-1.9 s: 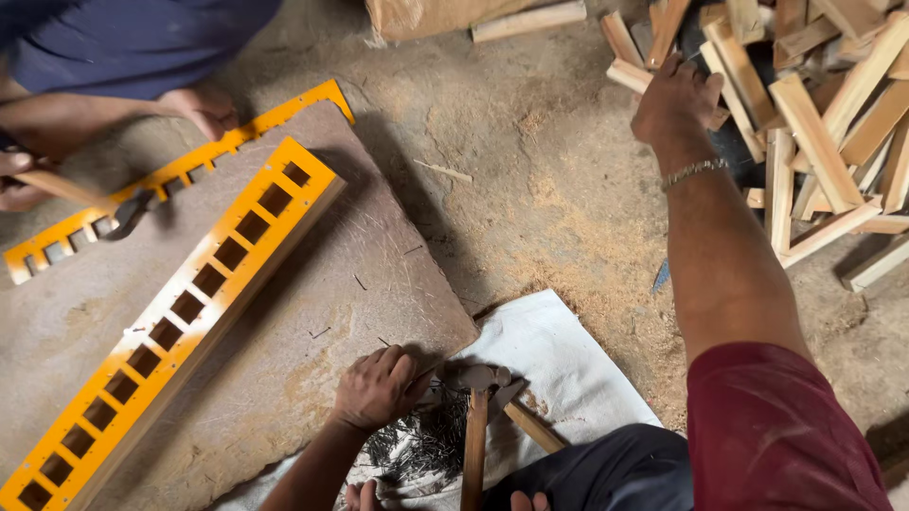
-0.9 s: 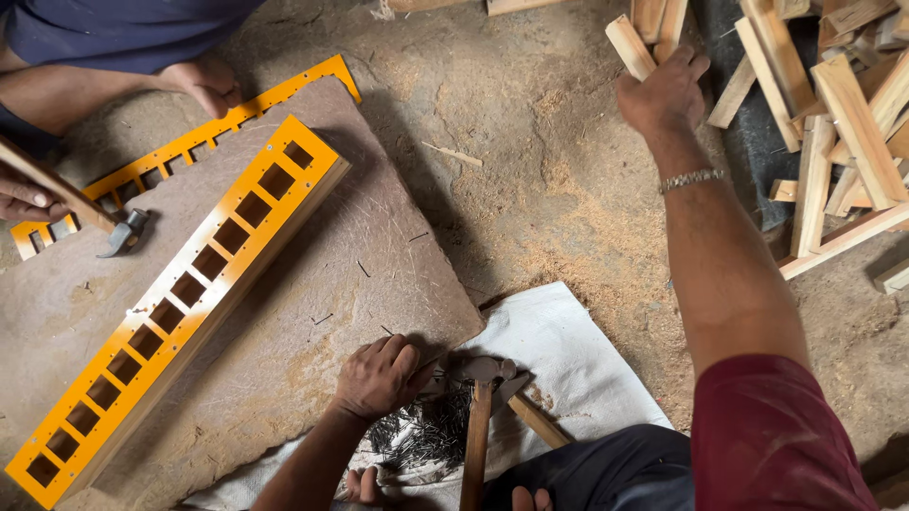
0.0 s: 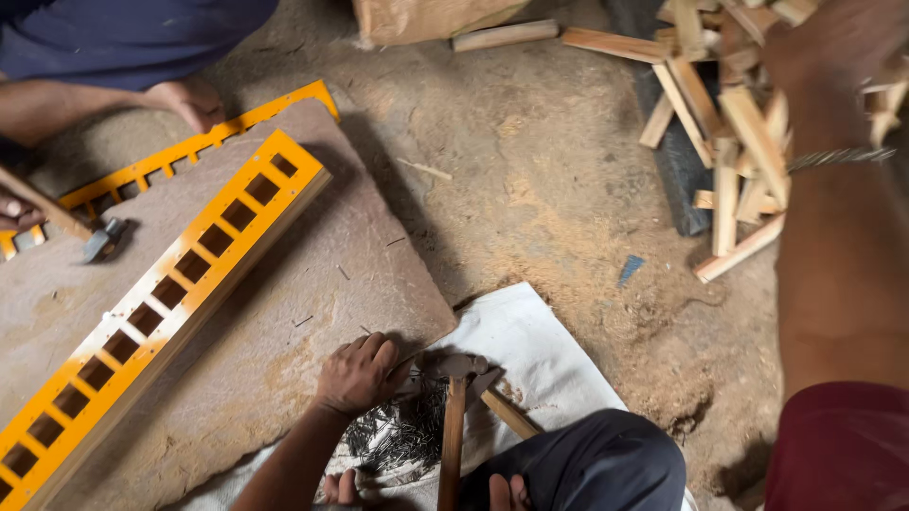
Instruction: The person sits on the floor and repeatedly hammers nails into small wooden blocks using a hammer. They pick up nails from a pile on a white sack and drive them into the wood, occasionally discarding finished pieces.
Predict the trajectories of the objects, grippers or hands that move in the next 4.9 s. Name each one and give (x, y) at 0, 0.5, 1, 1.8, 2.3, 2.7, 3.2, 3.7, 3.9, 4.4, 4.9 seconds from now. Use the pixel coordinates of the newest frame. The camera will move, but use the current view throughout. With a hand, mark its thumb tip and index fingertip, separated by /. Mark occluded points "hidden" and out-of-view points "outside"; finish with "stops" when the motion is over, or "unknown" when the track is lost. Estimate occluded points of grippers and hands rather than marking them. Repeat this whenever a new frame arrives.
hammer with wooden handle: (454, 423) (454, 423) (454, 423) (454, 423) (454, 423) (454, 423) (454, 423) (454, 423) (454, 423) (540, 437) (542, 439)
reddish wooden block: (614, 44) (581, 17) (503, 32) (435, 25) (665, 101) hidden hidden hidden hidden hidden hidden
whitish wooden block: (504, 35) (504, 35) (504, 35) (461, 28) hidden hidden hidden hidden hidden hidden hidden
left hand: (409, 362)/(396, 346) (413, 347)/(401, 338) (420, 353)/(405, 340) (414, 312)/(402, 296) (428, 324)/(427, 310) (431, 363)/(421, 337) outside outside outside outside outside
right hand: (775, 21)/(848, 5) (626, 62)/(632, 18) (570, 69)/(558, 29) (499, 82)/(529, 48) (706, 178)/(754, 131) (667, 434)/(688, 404) outside/(733, 495) outside/(557, 488) outside outside outside

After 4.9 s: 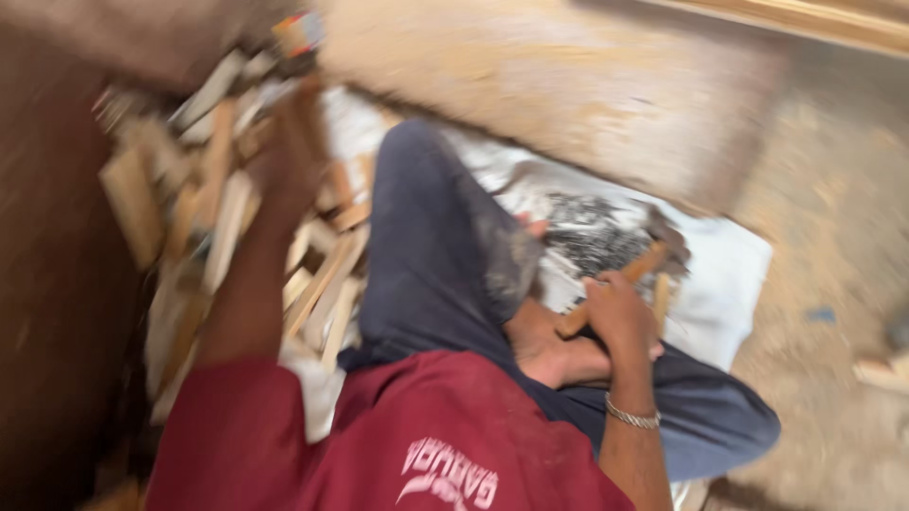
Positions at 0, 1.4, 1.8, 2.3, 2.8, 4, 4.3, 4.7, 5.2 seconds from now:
pale wooden block with orange edge: (305, 125) (444, 57) (589, 111) (563, 122) stops
small steel nail: hidden hidden hidden hidden hidden (609, 231) (621, 140) (632, 129) (638, 129)
left hand: (325, 164)/(273, 111) (430, 85)/(435, 72) (565, 128)/(570, 116) (575, 156)/(581, 160) (584, 257)/(586, 255) (604, 231)/(614, 225) (620, 138)/(621, 142) (627, 123)/(638, 122) (638, 127)/(643, 124)
right hand: (588, 281)/(601, 279) (621, 280)/(630, 263) (633, 275)/(628, 266) (630, 273)/(630, 267) (628, 279)/(627, 274) (634, 276)/(630, 273) (640, 273)/(637, 269) (644, 268)/(640, 261) (639, 275)/(644, 274)

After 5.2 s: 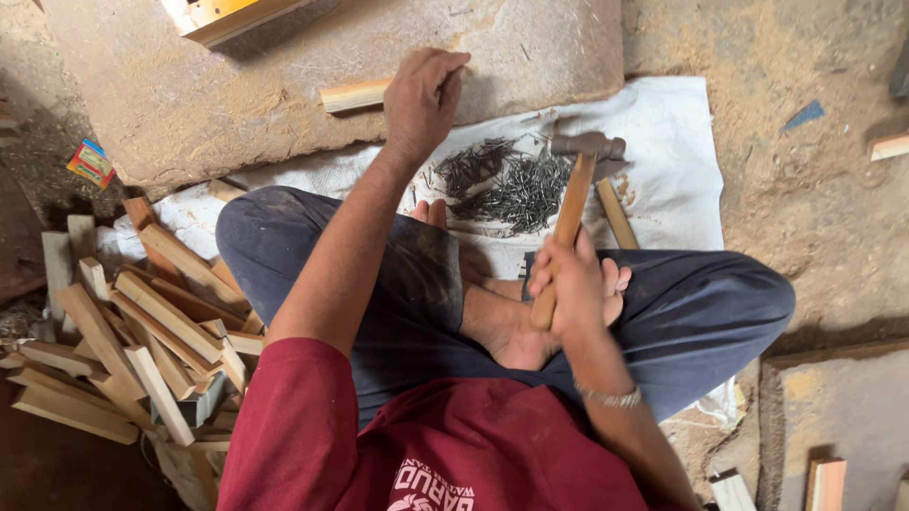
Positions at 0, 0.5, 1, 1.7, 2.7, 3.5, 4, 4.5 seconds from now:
hammer with wooden handle: (571, 216) (524, 121) (514, 100) (487, 113) (562, 219) (585, 218) (582, 209) (599, 209)
pale wooden block with orange edge: (386, 91) (387, 88) (386, 85) (384, 84) (430, 115) (469, 101) (460, 106) (460, 106)
left hand: (461, 66)/(464, 59) (465, 73)/(444, 20) (462, 74)/(438, 15) (439, 72)/(422, 9) (377, 77)/(349, 72) (478, 110)/(467, 69) (506, 224)/(507, 208) (526, 200)/(525, 189)
right hand: (548, 236)/(556, 228) (513, 207)/(540, 150) (500, 186)/(524, 130) (494, 186)/(511, 135) (539, 261)/(583, 214) (554, 253)/(597, 206) (560, 244)/(595, 198) (594, 224)/(628, 188)

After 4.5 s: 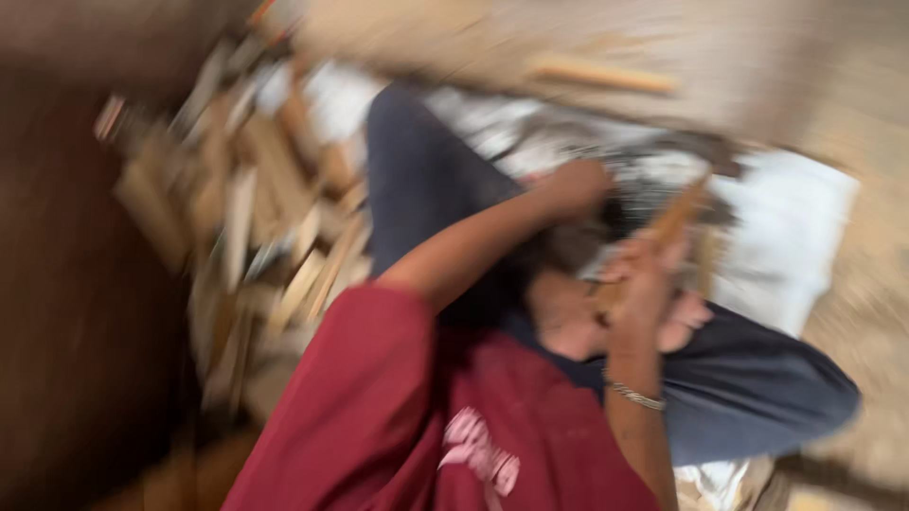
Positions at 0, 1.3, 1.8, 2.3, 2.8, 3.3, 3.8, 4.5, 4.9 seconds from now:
hammer with wooden handle: (668, 227) (663, 217) (666, 208) (733, 96) (734, 77) (807, 81) (663, 198) (655, 227) (617, 284)
pale wooden block with orange edge: (604, 75) (592, 65) (593, 59) (589, 53) (588, 51) (591, 56) (591, 59) (667, 118) hidden
left hand: (601, 201)/(604, 193) (656, 64)/(662, 58) (654, 63)/(661, 56) (653, 66)/(673, 9) (656, 66)/(669, 3) (633, 58)/outside (635, 69)/outside (656, 119)/(655, 76) outside
right hand: (658, 235)/(701, 221) (637, 233)/(677, 216) (636, 227)/(679, 213) (665, 167)/(743, 116) (666, 151)/(733, 106) (698, 154)/(772, 125) (624, 219)/(682, 194) (641, 234)/(620, 249) (657, 235)/(645, 230)

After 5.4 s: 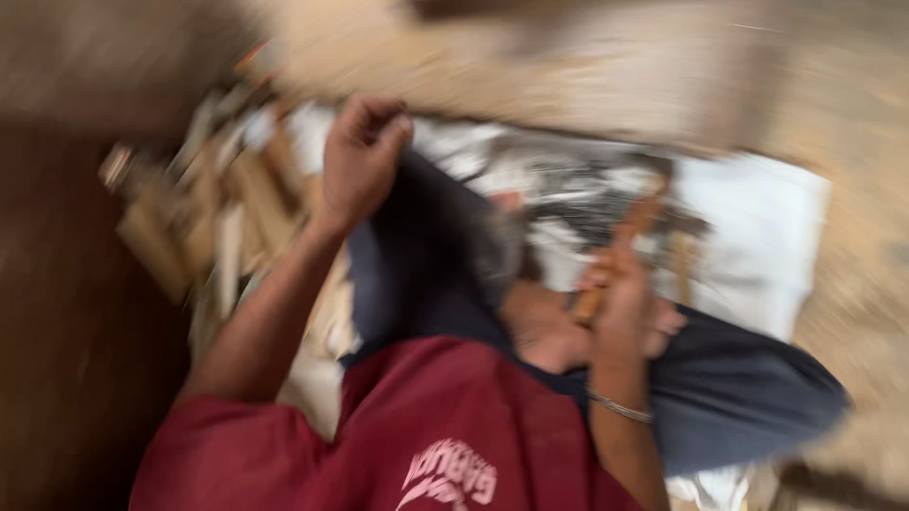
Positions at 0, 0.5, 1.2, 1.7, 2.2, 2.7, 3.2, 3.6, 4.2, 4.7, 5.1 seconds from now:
stack of brown wooden blocks: (153, 241) (147, 219) (152, 209) (177, 211) (224, 209) (276, 201) hidden hidden hidden hidden hidden
small grey cardboard box: hidden (210, 271) (210, 271) (210, 271) (210, 271) hidden hidden hidden (213, 328) (323, 392) (330, 396)
left hand: (404, 124)/(399, 113) (176, 252)/(148, 248) (175, 244)/(151, 242) (202, 249)/(180, 232) (240, 249)/(228, 221) (299, 262)/(280, 229) (253, 285)/(268, 302) (266, 267)/(260, 261) (201, 339)/(190, 325) (354, 407)/(348, 401) (325, 392)/(317, 382)
right hand: (631, 245)/(614, 237) (636, 227)/(622, 215) (628, 227)/(615, 216) (630, 228)/(619, 217) (632, 227)/(621, 217) (638, 226)/(625, 216) (641, 225)/(628, 219) (639, 230)/(626, 227) (640, 226)/(631, 237) stops

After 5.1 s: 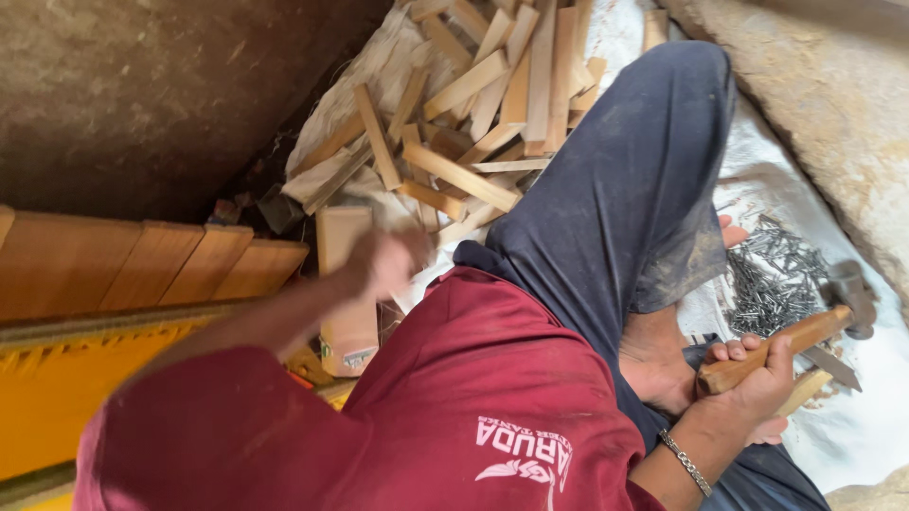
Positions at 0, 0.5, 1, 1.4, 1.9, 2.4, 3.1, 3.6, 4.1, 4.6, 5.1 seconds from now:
hammer with wooden handle: (788, 341) (787, 339) (785, 342) (785, 343) (778, 350) (801, 355) (780, 351) (900, 382) (900, 368) (893, 372) outside
tan wooden block: hidden hidden (345, 140) (435, 86) (814, 200) (868, 190) (872, 197) (872, 197) (872, 197) (861, 187) (837, 178)
small steel nail: hidden hidden hidden hidden hidden hidden hidden (791, 290) (795, 298) outside outside
left hand: (420, 256)/(415, 240) (364, 168)/(339, 114) (371, 159)/(355, 121) (463, 73)/(462, 53) (906, 184)/outside (897, 225)/outside (736, 293)/(743, 291) (766, 290)/(781, 289) (782, 296)/(799, 298) outside outside
right hand: (791, 345)/(771, 342) (784, 341)/(763, 340) (784, 341)/(771, 340) (782, 344)/(781, 334) (766, 348)/(759, 346) (788, 353)/(784, 346) (760, 347)/(767, 335) (848, 358)/(854, 366) (866, 354)/(862, 356) (878, 369)/(883, 348) (887, 382)/(881, 369)

